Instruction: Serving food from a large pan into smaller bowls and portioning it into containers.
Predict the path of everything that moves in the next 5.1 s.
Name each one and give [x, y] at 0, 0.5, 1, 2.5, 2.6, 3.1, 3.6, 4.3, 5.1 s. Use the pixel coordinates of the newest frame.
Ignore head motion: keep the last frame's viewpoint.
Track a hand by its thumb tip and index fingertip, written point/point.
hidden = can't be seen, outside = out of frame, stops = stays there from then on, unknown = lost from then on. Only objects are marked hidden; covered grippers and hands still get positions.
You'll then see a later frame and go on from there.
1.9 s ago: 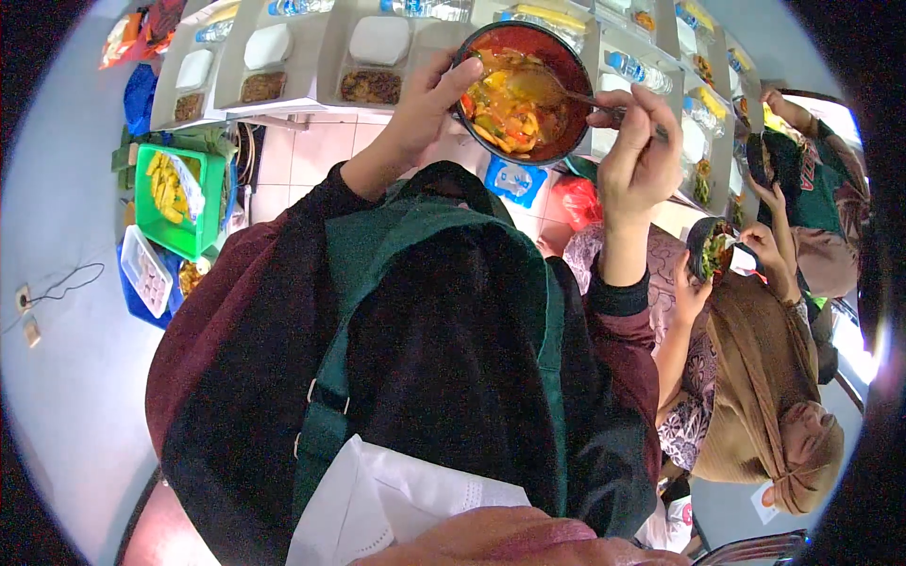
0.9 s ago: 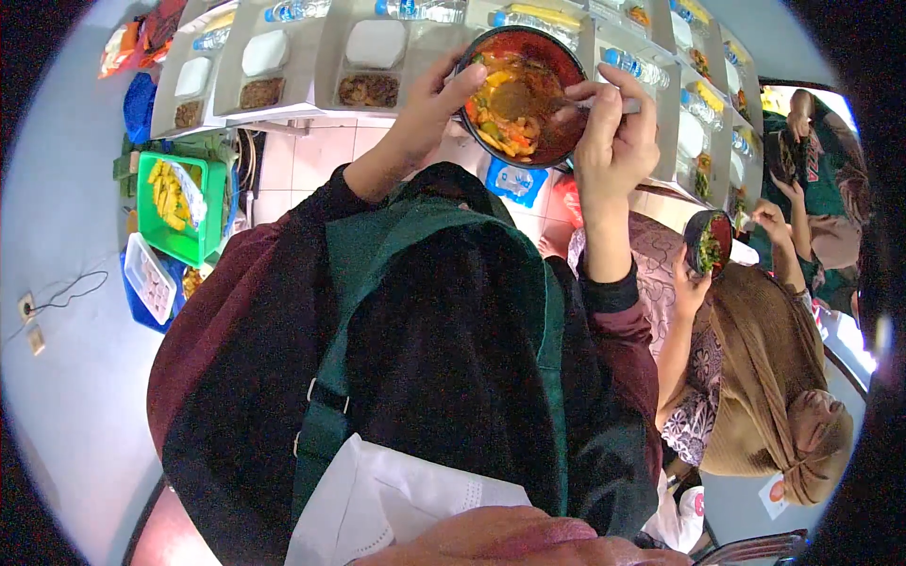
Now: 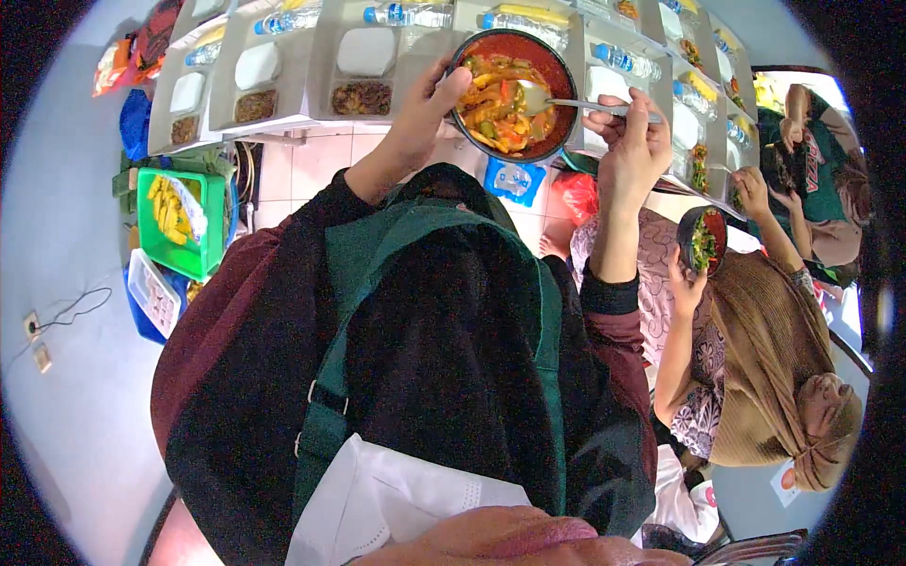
black and red bowl of vegetable stew: [511, 96] [498, 83] [484, 75] [386, 62] [394, 69] [502, 65] [554, 87] [548, 81] [430, 47]
metal spoon: [580, 103] [593, 89] [598, 83] [596, 99] [598, 100] [632, 76] [633, 101] [657, 116] [507, 93]
left hand: [464, 71]/[476, 59] [454, 61]/[467, 56] [453, 66]/[453, 53] [320, 66]/[351, 52] [332, 69]/[360, 60] [456, 52]/[460, 41] [517, 64]/[506, 49] [503, 45]/[508, 37] [378, 15]/[405, 12]
right hand: [643, 103]/[630, 91] [661, 98]/[647, 85] [655, 95]/[647, 85] [648, 112]/[643, 109] [650, 118]/[643, 115] [703, 111]/[692, 95] [678, 111]/[673, 92] [727, 148]/[725, 133] [575, 88]/[574, 76]

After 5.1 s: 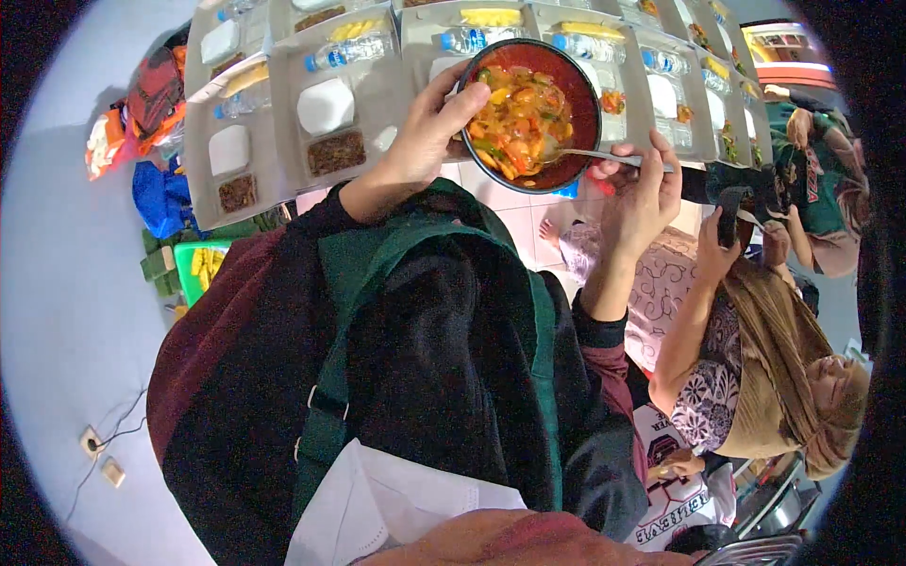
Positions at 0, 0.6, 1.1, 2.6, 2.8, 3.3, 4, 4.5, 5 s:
black and red bowl of vegetable stew: [529, 116] [523, 120] [539, 114] [575, 87] [566, 76] [563, 79] [565, 77] [546, 74] [516, 85]
metal spoon: [597, 154] [623, 144] [654, 144] [633, 136] [607, 134] [632, 124] [622, 112] [603, 127] [579, 127]
left hand: [480, 87]/[481, 68] [457, 91]/[473, 76] [473, 82]/[487, 72] [526, 50]/[517, 40] [520, 46]/[509, 36] [515, 49]/[502, 38] [508, 40]/[513, 40] [490, 45]/[496, 49] [465, 62]/[471, 56]
right hand: [658, 153]/[652, 136] [698, 151]/[715, 125] [732, 147]/[743, 121] [676, 159]/[684, 122] [638, 166]/[649, 150] [694, 132]/[690, 112] [688, 127]/[687, 98] [670, 140]/[667, 113] [636, 128]/[628, 106]

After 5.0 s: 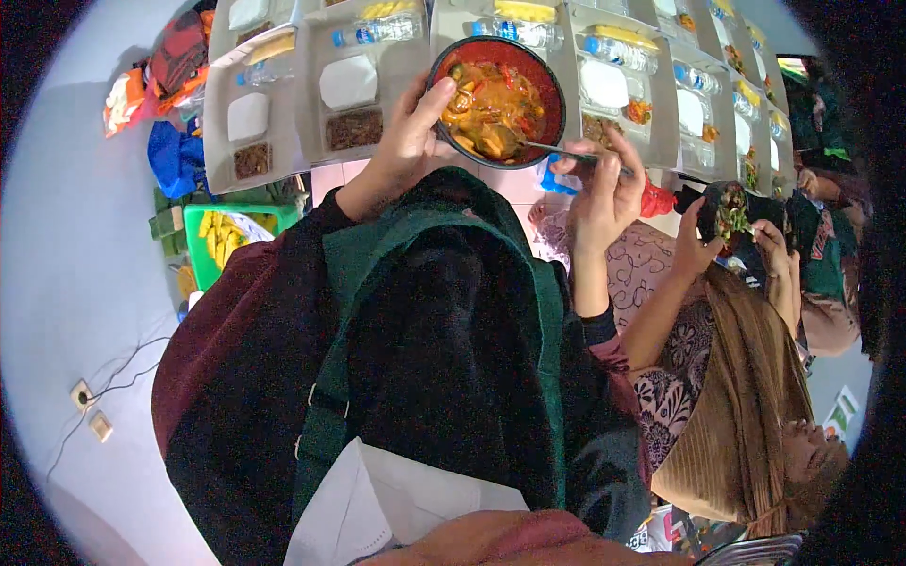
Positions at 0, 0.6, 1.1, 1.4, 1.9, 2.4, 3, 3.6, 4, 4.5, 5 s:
black and red bowl of vegetable stew: [497, 102] [488, 110] [497, 105] [503, 105] [484, 93] [452, 36] [434, 63] [410, 64] [416, 67] [422, 68] [442, 63]
metal spoon: [552, 149] [541, 141] [583, 145] [574, 124] [571, 126] [543, 60] [610, 94] [574, 92] [570, 88] [575, 88] [578, 95]
left hand: [445, 81]/[459, 69] [436, 96]/[448, 85] [444, 97]/[449, 75] [452, 107]/[440, 66] [426, 82]/[442, 65] [403, 38]/[413, 26] [388, 66]/[395, 52] [384, 98]/[352, 58] [351, 81]/[373, 59] [364, 81]/[377, 64] [376, 69]/[392, 55]
right hand: [609, 156]/[607, 131] [602, 143]/[596, 126] [643, 145]/[644, 125] [623, 126]/[620, 112] [639, 130]/[635, 111] [607, 64]/[602, 49] [657, 107]/[655, 95] [606, 101]/[601, 90] stops

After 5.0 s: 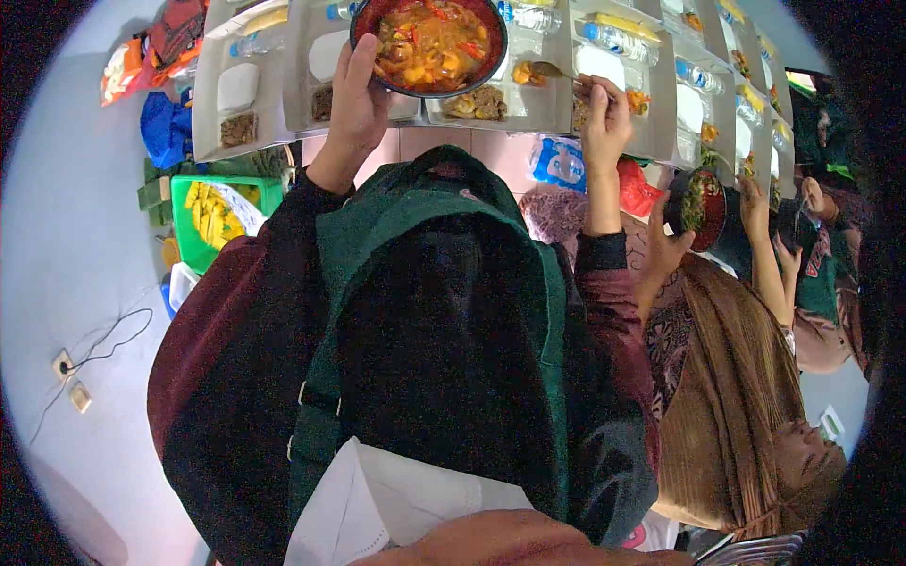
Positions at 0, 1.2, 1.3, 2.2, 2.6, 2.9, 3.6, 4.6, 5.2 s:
black and red bowl of vegetable stew: [429, 37] [464, 47] [455, 46] [421, 60] [430, 56] [438, 58] [452, 62] [432, 42] [380, 38]
metal spoon: [569, 78] [513, 84] [489, 82] [448, 90] [488, 85] [472, 81] [485, 100] [560, 79] [558, 80]
left hand: [361, 40]/[380, 27] [395, 26]/[423, 10] [383, 25]/[414, 11] [367, 47]/[383, 23] [363, 44]/[384, 21] [376, 42]/[396, 23] [384, 44]/[410, 22] [370, 35]/[389, 19] [314, 41]/[353, 24]
right hand: [600, 88]/[598, 78] [588, 105]/[605, 69] [568, 111]/[585, 70] [519, 94]/[517, 80] [556, 111]/[566, 96] [539, 98]/[543, 81] [551, 109]/[560, 90] [637, 104]/[635, 87] [576, 92]/[576, 84]

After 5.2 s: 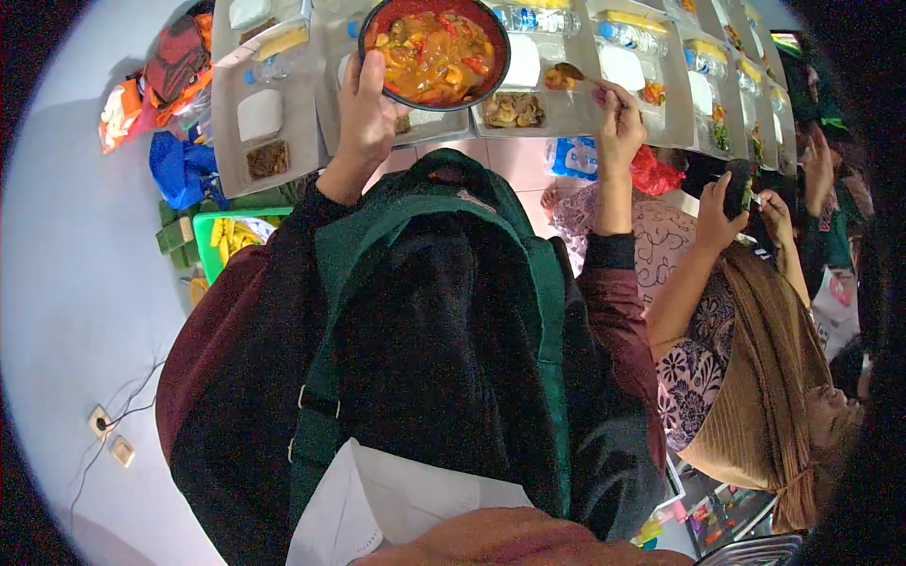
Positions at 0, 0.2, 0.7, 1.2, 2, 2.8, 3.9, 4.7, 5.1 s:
black and red bowl of vegetable stew: [435, 50] [442, 51] [492, 64] [504, 71] [478, 51] [474, 49] [514, 74] [517, 84] [518, 89]
metal spoon: [592, 82] [600, 84] [616, 96] [580, 99] [641, 81] [613, 85] [575, 84] [595, 98] [625, 89]
left hand: [369, 53]/[399, 36] [374, 53]/[406, 39] [431, 54]/[433, 35] [450, 62]/[441, 38] [433, 45]/[436, 36] [419, 44]/[429, 33] [467, 55]/[465, 43] unknown
right hand: [610, 92]/[608, 85] [618, 97]/[617, 90] [697, 111]/[697, 89] [644, 91]/[634, 73] [699, 106]/[693, 91] [654, 96]/[654, 88] [632, 92]/[622, 71] [659, 94]/[644, 75] [695, 102]/[682, 80]

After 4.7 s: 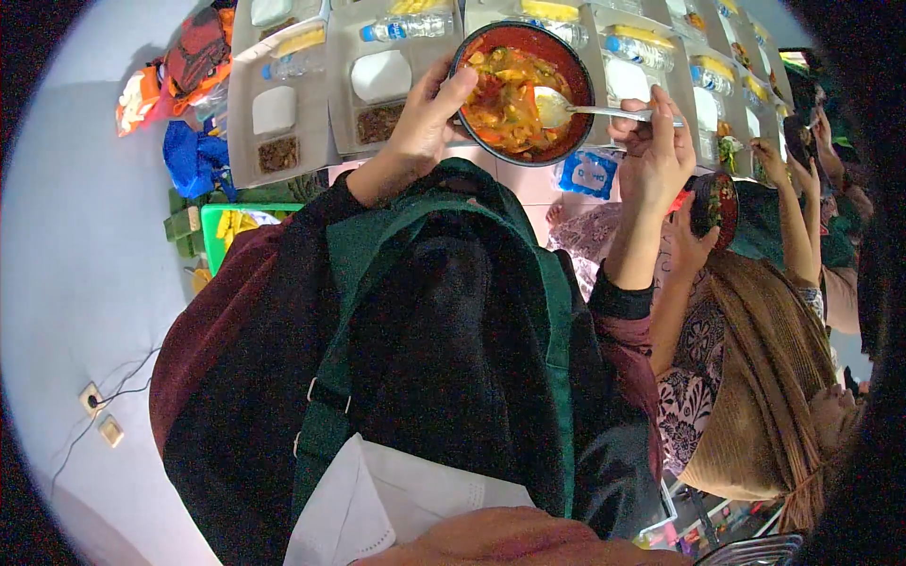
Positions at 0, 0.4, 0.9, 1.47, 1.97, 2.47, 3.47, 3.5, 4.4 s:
black and red bowl of vegetable stew: [523, 93] [524, 99] [534, 78] [507, 63] [455, 57] [448, 59] [450, 54] [453, 55] [522, 81]
metal spoon: [602, 112] [633, 103] [619, 92] [640, 85] [616, 91] [611, 86] [606, 97] stops
right hand: [666, 109]/[652, 90] [702, 118]/[690, 95] [678, 106]/[671, 93] [691, 109]/[686, 97] [661, 102]/[657, 94] [633, 91]/[634, 83] [637, 104]/[638, 95] [644, 106]/[644, 97] [653, 85]/[651, 65]

